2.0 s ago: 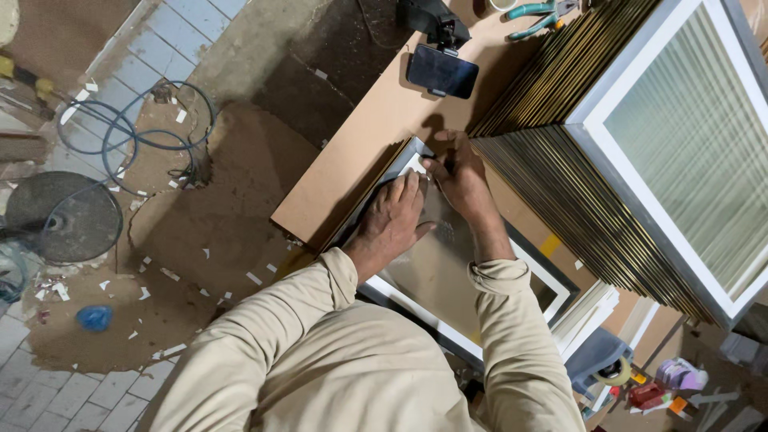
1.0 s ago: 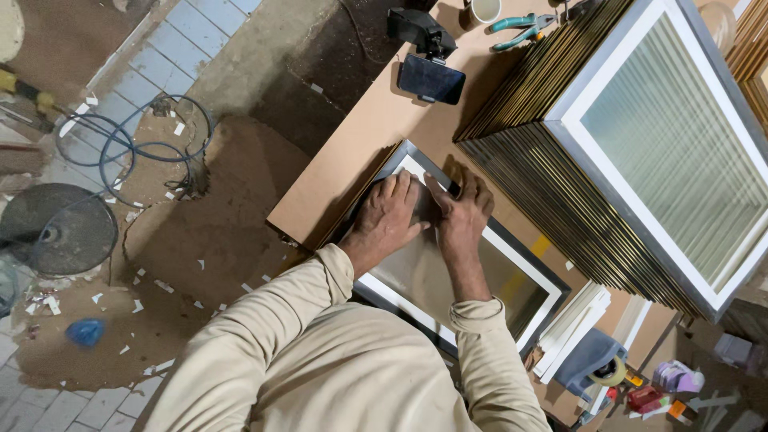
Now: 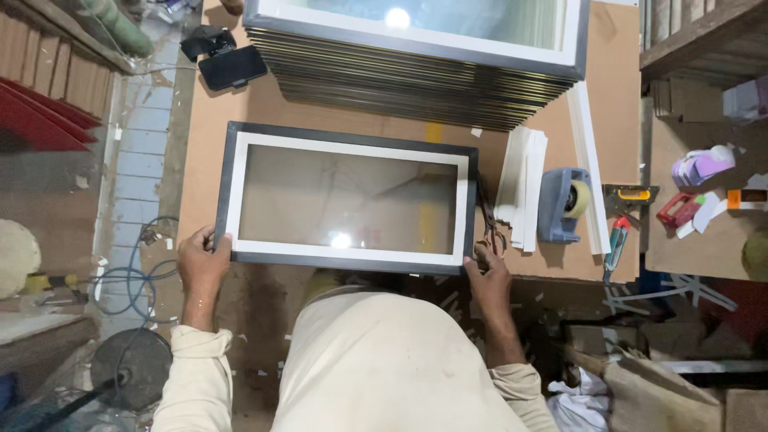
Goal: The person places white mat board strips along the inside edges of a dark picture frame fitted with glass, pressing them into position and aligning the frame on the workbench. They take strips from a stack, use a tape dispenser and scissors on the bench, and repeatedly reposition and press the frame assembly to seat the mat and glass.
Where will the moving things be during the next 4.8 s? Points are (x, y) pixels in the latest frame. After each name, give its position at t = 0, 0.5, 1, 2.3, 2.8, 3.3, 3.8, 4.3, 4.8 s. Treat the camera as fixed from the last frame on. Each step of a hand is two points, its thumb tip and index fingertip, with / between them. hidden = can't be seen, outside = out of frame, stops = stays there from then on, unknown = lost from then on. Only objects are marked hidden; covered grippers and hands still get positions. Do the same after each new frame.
dark glazed picture frame with white mat border: (350, 198) (354, 193) outside outside stops
long white mat strip: hidden hidden hidden (616, 158) (622, 161) (574, 184) (384, 238) (353, 251) (347, 255)
left hand: (227, 232)/(219, 223) (196, 229)/(187, 199) outside (301, 190)/(269, 182) (292, 239)/(266, 231) (529, 291)/(547, 263) (282, 234)/(286, 228) (256, 262)/(249, 242) (243, 269)/(238, 251)
right hand: (467, 259)/(478, 245) (520, 251)/(525, 230) (596, 41)/(601, 20) (616, 254)/(631, 256) (619, 246)/(629, 252) (587, 290)/(600, 290) (490, 258)/(496, 252) (444, 272)/(454, 259) (446, 280)/(460, 260)

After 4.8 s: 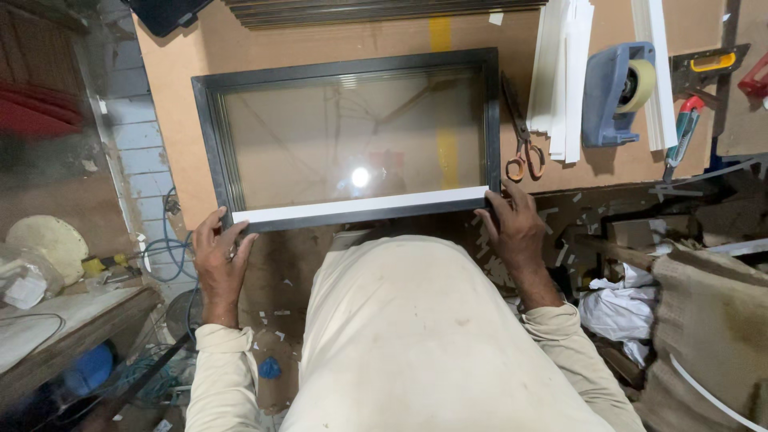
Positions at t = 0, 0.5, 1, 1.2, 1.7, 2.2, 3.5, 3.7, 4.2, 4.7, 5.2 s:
dark glazed picture frame: (352, 140) (352, 141) (357, 139) (359, 141) (359, 141) (359, 141) (359, 141) (354, 143) (349, 139) (351, 132) (375, 135)
long white mat strip: hidden hidden hidden hidden (701, 14) (682, 8) (349, 83) (344, 76) (346, 77) (349, 78) (359, 78)
left hand: (254, 238)/(242, 221) (243, 240)/(204, 197) (242, 231)/(222, 207) (248, 228)/(218, 200) (348, 259)/(312, 248) (416, 269)/(389, 256) (235, 92)/(212, 87) (229, 88)/(193, 72) (211, 82)/(193, 76) (208, 74)/(192, 70) (216, 165)/(229, 172)
right hand: (478, 212)/(492, 187) (490, 213)/(495, 187) (488, 208)/(499, 204) (488, 206)/(500, 201) (687, 141)/(706, 139) (677, 137)/(691, 141) (494, 73)/(507, 66) (496, 79)/(507, 72) (498, 79)/(508, 73) (492, 73)/(506, 78) (571, 124)/(587, 129)

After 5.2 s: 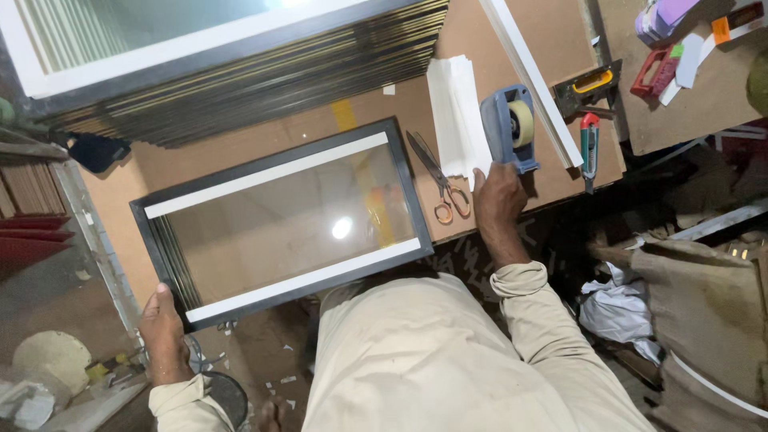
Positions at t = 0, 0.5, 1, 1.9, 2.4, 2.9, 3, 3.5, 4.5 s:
short white mat strip: hidden (473, 127) (494, 136) (389, 187) stops
left hand: (158, 278)/(176, 278) (164, 284)/(147, 282) (311, 214)/(296, 198) (380, 205)/(375, 184) (394, 215)/(391, 186) (392, 213)/(388, 183) (392, 214)/(388, 183) (396, 214)/(392, 184) (394, 251)/(392, 187)
right hand: (472, 169)/(487, 170) (476, 180)/(492, 179) (487, 178)/(494, 179) (401, 225)/(409, 213) (437, 211)/(449, 200) (522, 151)/(520, 151) (523, 149)/(522, 151) (524, 168)/(524, 174) (436, 241)/(431, 227)

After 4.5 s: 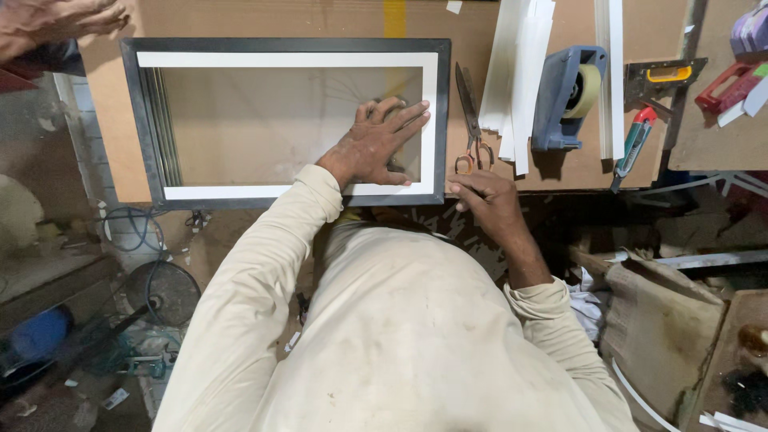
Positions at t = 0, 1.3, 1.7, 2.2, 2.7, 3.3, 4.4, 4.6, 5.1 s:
left hand: (403, 187)/(425, 116) (407, 185)/(422, 113) (418, 178)/(420, 105) (419, 168)/(422, 107) (419, 132)/(426, 108) (413, 112)/(420, 108) (417, 110)/(411, 57) (415, 111)/(407, 59) (417, 114)/(423, 42)
right hand: (453, 189)/(452, 173) (431, 185)/(455, 158) (577, 125)/(573, 132) (581, 113)/(568, 124) (563, 132)/(561, 140) (526, 153)/(528, 155) (410, 41)/(423, 9) (419, 41)/(442, 15) (558, 101)/(573, 94)

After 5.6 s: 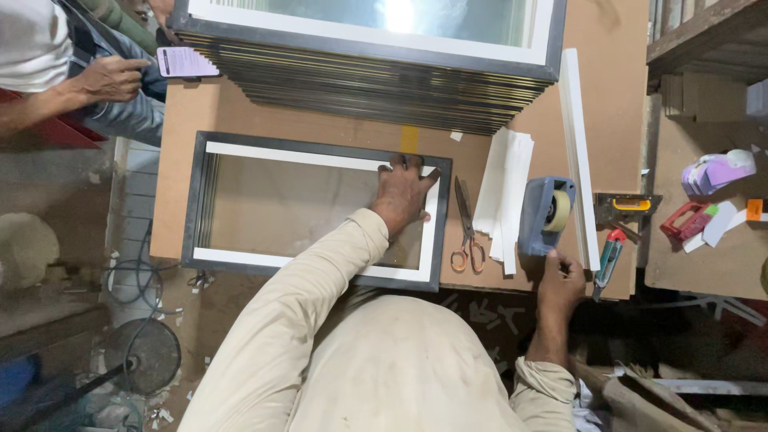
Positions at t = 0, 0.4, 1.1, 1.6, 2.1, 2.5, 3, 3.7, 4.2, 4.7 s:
short white mat strip: hidden hidden hidden hidden (517, 186) (512, 179) (499, 201) (150, 221) (201, 223) (203, 210)
left hand: (427, 221)/(438, 170) (425, 221)/(437, 169) (425, 222)/(437, 168) (432, 217)/(422, 158) (345, 267)/(324, 226) (296, 269)/(268, 235) (236, 258)/(215, 220) (171, 223)/(191, 208) (156, 222)/(174, 209) (146, 247)/(159, 236)
right hand: (554, 243)/(562, 246) (552, 233)/(547, 238) (541, 251)/(548, 252) (507, 253)/(528, 245) (491, 218)/(515, 205) (495, 220)/(516, 207) (501, 222)/(510, 214) (162, 245)/(148, 205) (200, 215)/(223, 189) (202, 199)/(221, 179)

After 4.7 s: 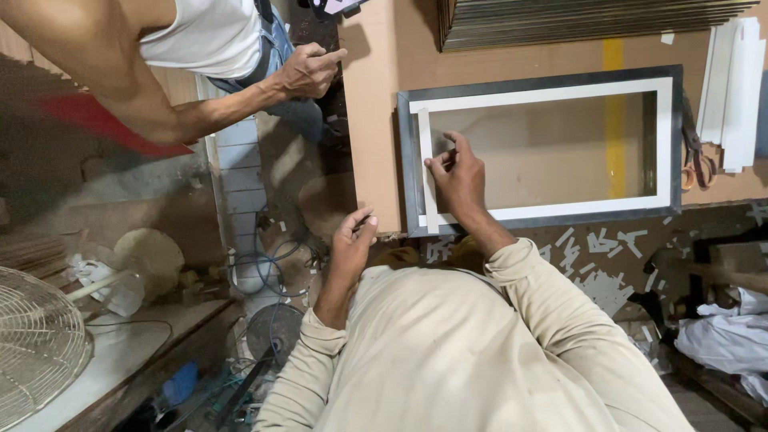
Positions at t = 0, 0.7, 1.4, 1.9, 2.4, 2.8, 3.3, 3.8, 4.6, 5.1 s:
left hand: (375, 220)/(374, 209) (410, 211)/(407, 192) (424, 223)/(427, 173) (424, 214)/(426, 173) (422, 217)/(424, 173) (420, 216)/(424, 173) (418, 214)/(423, 172) (421, 222)/(423, 172) (438, 207)/(430, 201) (427, 222)/(417, 220)
right hand: (428, 159)/(447, 132) (426, 156)/(445, 128) (481, 221)/(487, 212) (460, 230)/(455, 205) (445, 219)/(449, 207) (425, 217)/(429, 191) (419, 215)/(435, 194) (468, 216)/(491, 206) outside outside

